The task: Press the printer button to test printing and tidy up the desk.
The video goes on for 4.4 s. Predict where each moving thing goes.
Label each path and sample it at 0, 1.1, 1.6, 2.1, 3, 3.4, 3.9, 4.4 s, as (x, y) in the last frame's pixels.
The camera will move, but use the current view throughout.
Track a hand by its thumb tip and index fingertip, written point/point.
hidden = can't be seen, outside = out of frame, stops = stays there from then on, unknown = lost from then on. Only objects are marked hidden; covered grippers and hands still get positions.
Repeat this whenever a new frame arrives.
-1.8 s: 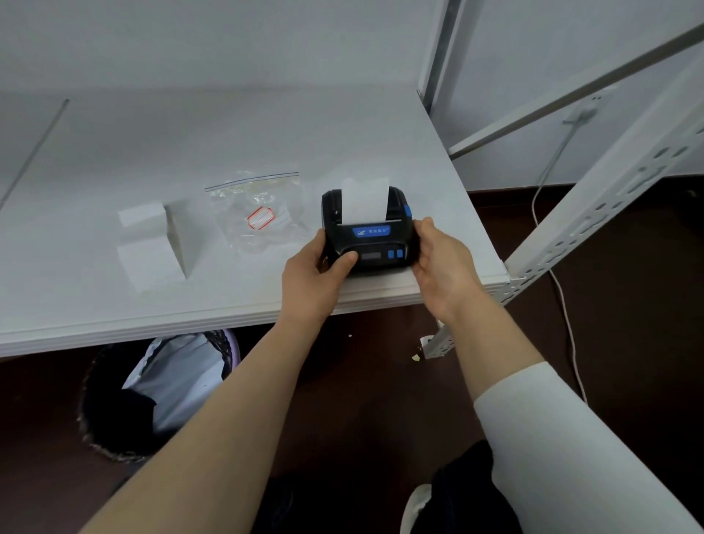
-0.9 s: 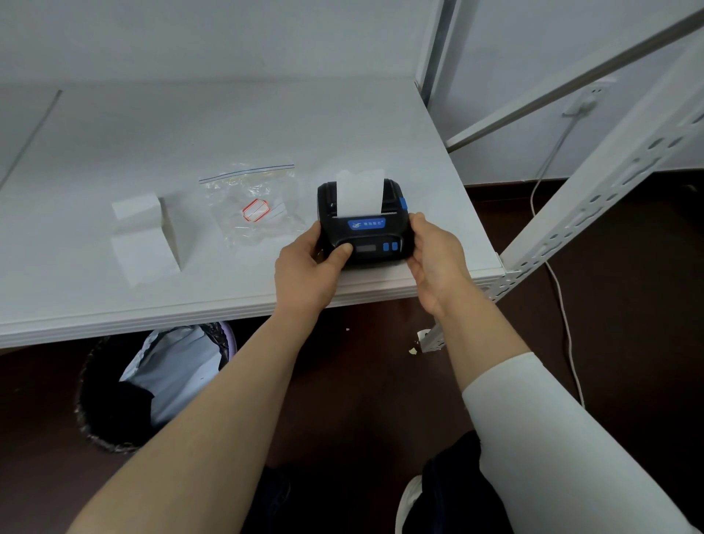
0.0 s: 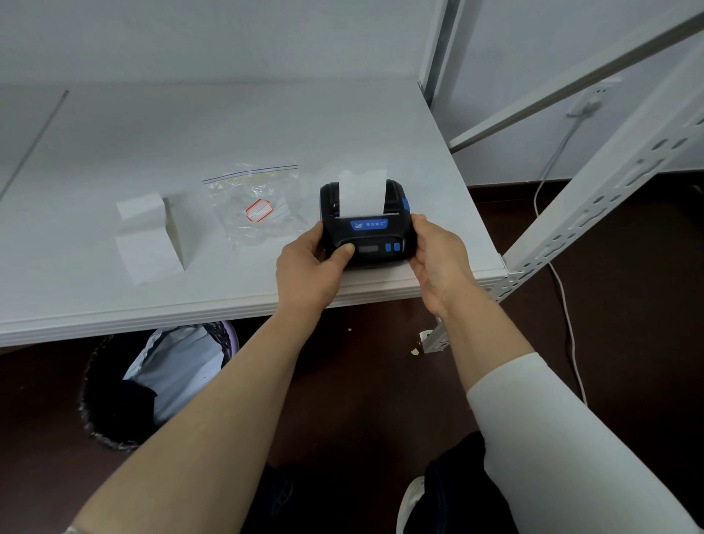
left hand: (351, 249)/(345, 227) (351, 248)/(346, 224) (351, 248)/(346, 225) (352, 248)/(346, 224) (363, 262)/(345, 223) stops
right hand: (410, 223)/(393, 234) (409, 223)/(392, 233) (410, 224)/(393, 233) (410, 222)/(390, 230) (399, 264)/(388, 219) (392, 253)/(389, 220) (393, 249)/(391, 217) (399, 250)/(386, 226)

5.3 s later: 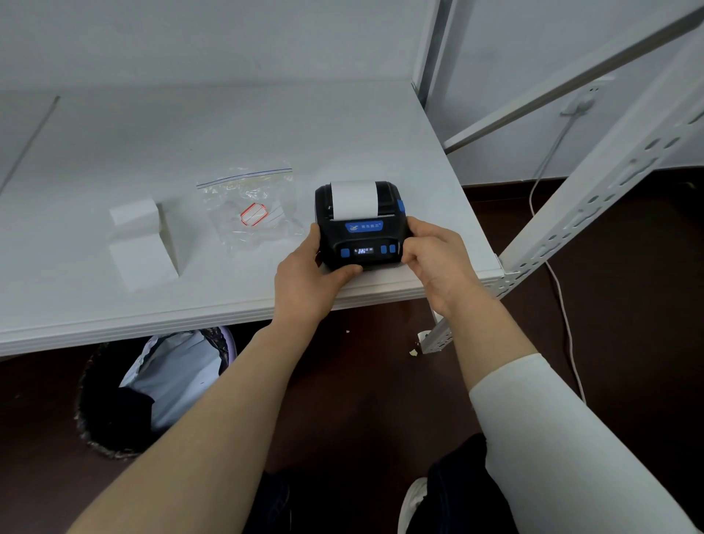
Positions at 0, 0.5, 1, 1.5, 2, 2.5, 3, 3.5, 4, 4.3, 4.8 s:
folded white paper scrap: (141, 244) (141, 244) (141, 244) (141, 244) (141, 244) (141, 244) (141, 244) (141, 244) (141, 244) (141, 244) (196, 253)
white printer paper strip: (354, 198) (354, 198) (354, 198) (354, 198) (354, 198) (354, 198) (354, 198) (354, 198) (346, 136) (352, 178) (352, 178)
left hand: (360, 268)/(338, 226) (360, 268)/(339, 226) (360, 266)/(337, 223) (359, 266)/(338, 225) (360, 264)/(337, 222) (360, 265)/(339, 224) (361, 265)/(339, 222) (317, 208)/(298, 175) (320, 119)/(331, 72) (269, 158)/(294, 119) (136, 217)/(147, 171)
right hand: (402, 264)/(382, 228) (403, 268)/(385, 224) (401, 270)/(386, 225) (403, 268)/(388, 224) (403, 269)/(387, 224) (404, 268)/(382, 227) (403, 267)/(383, 225) (406, 184)/(410, 157) (364, 105)/(365, 64) (378, 128)/(360, 101) (273, 184)/(257, 157)

